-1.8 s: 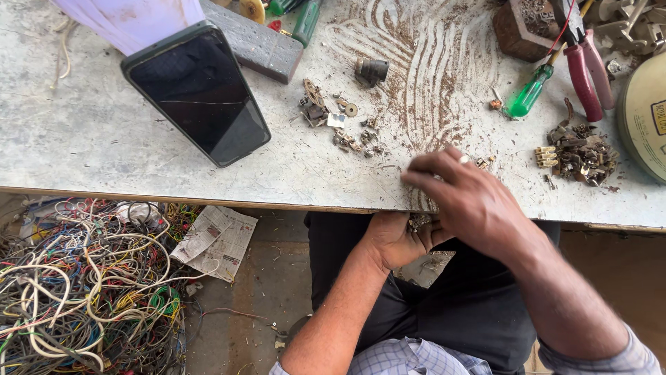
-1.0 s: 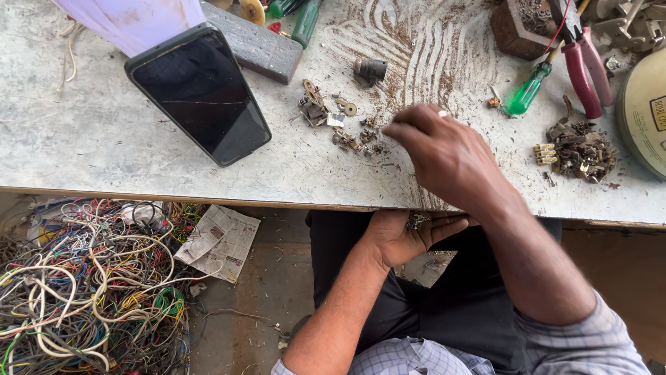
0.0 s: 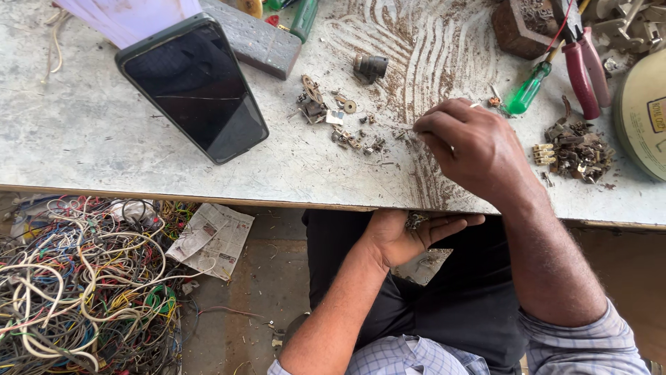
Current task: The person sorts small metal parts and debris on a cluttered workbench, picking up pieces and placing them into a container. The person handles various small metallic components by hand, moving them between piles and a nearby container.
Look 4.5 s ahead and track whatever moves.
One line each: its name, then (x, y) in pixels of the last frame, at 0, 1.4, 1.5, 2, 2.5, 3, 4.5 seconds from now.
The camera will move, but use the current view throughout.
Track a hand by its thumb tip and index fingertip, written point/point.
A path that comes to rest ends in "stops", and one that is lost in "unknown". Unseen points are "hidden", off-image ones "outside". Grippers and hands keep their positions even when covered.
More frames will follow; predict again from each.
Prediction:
left hand: (416, 172)/(460, 185) (416, 174)/(457, 185) (416, 175)/(457, 186) (414, 178)/(445, 183) (407, 181)/(436, 184) (418, 180)/(447, 187) (417, 177)/(448, 180)
right hand: (420, 135)/(419, 129) (430, 133)/(397, 131) (419, 137)/(396, 129) (424, 169)/(406, 159) (453, 240)/(425, 211) (425, 134)/(374, 117) (442, 164)/(427, 155)

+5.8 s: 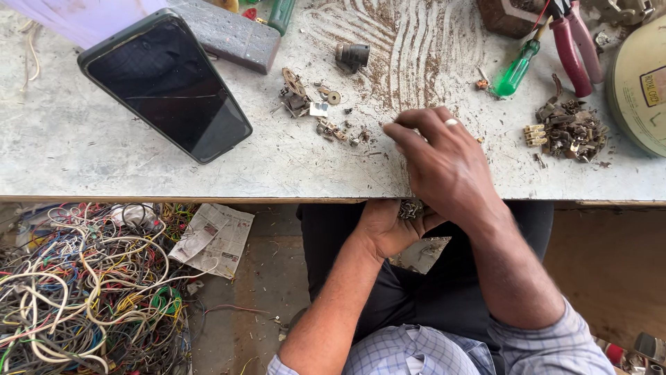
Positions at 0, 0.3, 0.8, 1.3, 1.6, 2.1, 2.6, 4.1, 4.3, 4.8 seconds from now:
tiny metal contact: hidden hidden hidden hidden hidden hidden hidden (420, 156) (476, 146) outside
left hand: (398, 167)/(427, 167) (397, 168)/(427, 170) (400, 167)/(432, 170) (405, 168)/(441, 172) (397, 170)/(423, 170) (395, 168)/(432, 169) (400, 168)/(426, 167) (400, 167)/(429, 168) (401, 164)/(437, 167) (402, 160)/(438, 167)
right hand: (412, 147)/(387, 125) (370, 137)/(366, 125) (424, 160)/(383, 146) (467, 150)/(433, 134) (435, 181)/(405, 157) (414, 217)/(391, 191) (377, 159)/(377, 148) (427, 159)/(430, 151) (478, 149)/(485, 142) outside

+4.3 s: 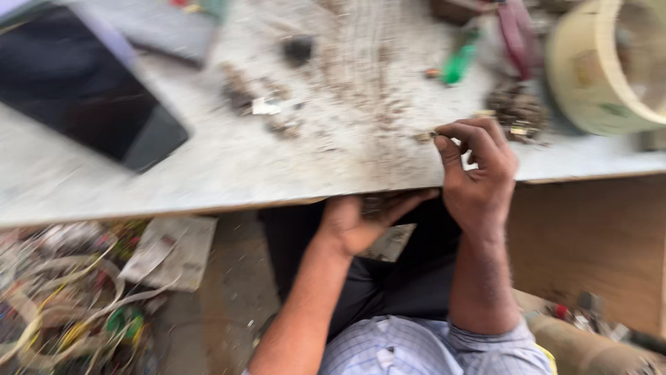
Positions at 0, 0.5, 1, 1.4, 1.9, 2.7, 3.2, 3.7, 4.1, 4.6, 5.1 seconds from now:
tiny metal contact: (433, 133) (663, 155) hidden hidden hidden hidden hidden hidden hidden hidden hidden
left hand: (362, 156)/(398, 156) (362, 153)/(399, 157) (357, 154)/(398, 158) (357, 151)/(398, 156) (358, 156)/(387, 157) (362, 156)/(387, 153) (369, 157)/(401, 158) (379, 168)/(411, 168) (371, 161)/(410, 165) (367, 164)/(390, 161) (360, 163)/(385, 160)
right hand: (435, 137)/(442, 129) (656, 136)/(665, 137) outside outside (649, 106)/(660, 64) (622, 147)/(625, 138) (585, 155)/(592, 156) (453, 129)/(466, 107) (462, 139)/(471, 128) (376, 157)/(341, 140) (405, 220)/(374, 197)

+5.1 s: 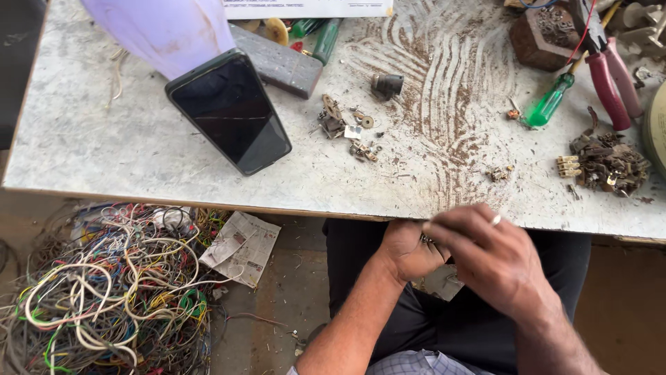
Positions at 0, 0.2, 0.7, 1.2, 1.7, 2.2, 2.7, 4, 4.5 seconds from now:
handful of small screws: (428, 239) (429, 236) (431, 238) (432, 235) (437, 233) stops
small rusty metal bracket: (361, 151) (361, 151) (361, 151) (417, 175) (641, 164) hidden hidden hidden hidden
left hand: (421, 192)/(446, 193) (424, 198)/(443, 195) (421, 193)/(446, 191) (419, 188)/(449, 188) (434, 186)/(477, 196) (432, 185)/(474, 190) (429, 191)/(465, 200) (437, 187)/(479, 193) (429, 192)/(459, 194)
right hand: (458, 251)/(429, 225) (416, 193)/(397, 177) (398, 173)/(395, 165) (425, 179)/(422, 169) (641, 167)/(649, 162) (544, 166)/(540, 155) (382, 142)/(372, 138) (524, 174)/(532, 165) (398, 162)/(391, 150)

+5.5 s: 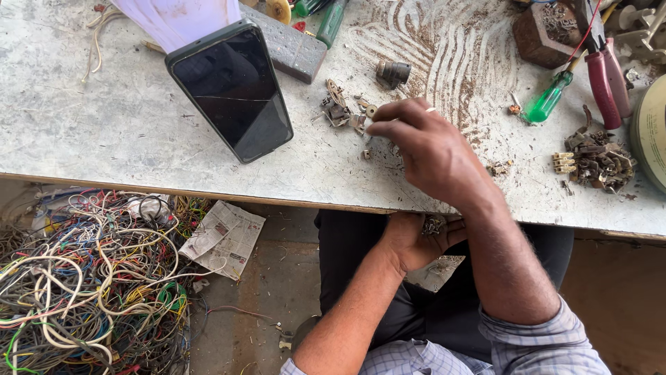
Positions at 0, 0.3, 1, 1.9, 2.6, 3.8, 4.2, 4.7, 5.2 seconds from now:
small metal terminal with screw: (366, 154) (366, 154) (366, 154) (366, 154) (366, 154) (429, 185) (448, 190) (466, 176) (497, 175)
left hand: (429, 188)/(461, 193) (423, 180)/(460, 190) (425, 182)/(460, 189) (424, 181)/(452, 186) (418, 185)/(449, 187) (416, 179)/(446, 178) (416, 178)/(440, 180) (419, 181)/(442, 186) (426, 181)/(455, 189)
right hand: (401, 140)/(371, 132) (417, 145)/(384, 147) (417, 145)/(379, 135) (421, 177)/(418, 166) (445, 242)/(423, 220) (420, 184)/(434, 187) (430, 184)/(449, 189) (449, 179)/(461, 172) (480, 176)/(486, 170)

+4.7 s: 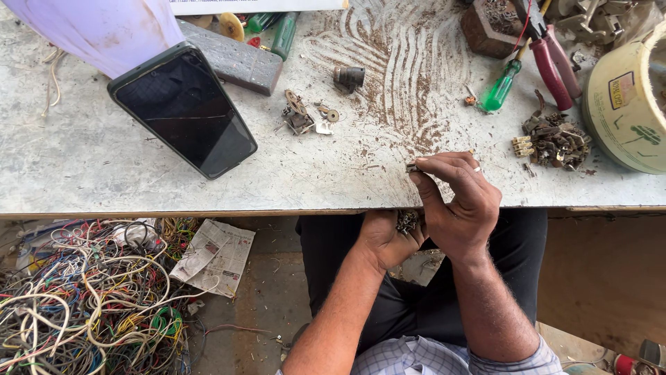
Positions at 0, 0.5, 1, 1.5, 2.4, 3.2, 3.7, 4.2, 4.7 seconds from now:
small shiny metal plate: (324, 127) (324, 127) (324, 127) (324, 127) (324, 127) hidden hidden (412, 162) (410, 172)
round brass washer piece: (331, 115) (331, 115) (331, 115) (331, 115) (331, 115) (366, 146) (390, 167) stops
small metal terminal with screw: (412, 168) (439, 165) (482, 148) (481, 149) hidden hidden hidden hidden hidden
left hand: (393, 178)/(415, 181) (399, 177)/(427, 182) (400, 176)/(440, 180) (400, 177)/(437, 180) (397, 177)/(434, 181) (398, 174)/(438, 181) (400, 178)/(428, 178) (401, 177)/(435, 180) (399, 176)/(434, 180)
right hand: (413, 173)/(421, 165) (443, 167)/(447, 161) (486, 151)/(494, 150) (482, 152)/(486, 150) (328, 77)/(298, 68) (342, 161)/(331, 144) (411, 187)/(403, 172) (411, 172)/(409, 157) (414, 170)/(412, 159)

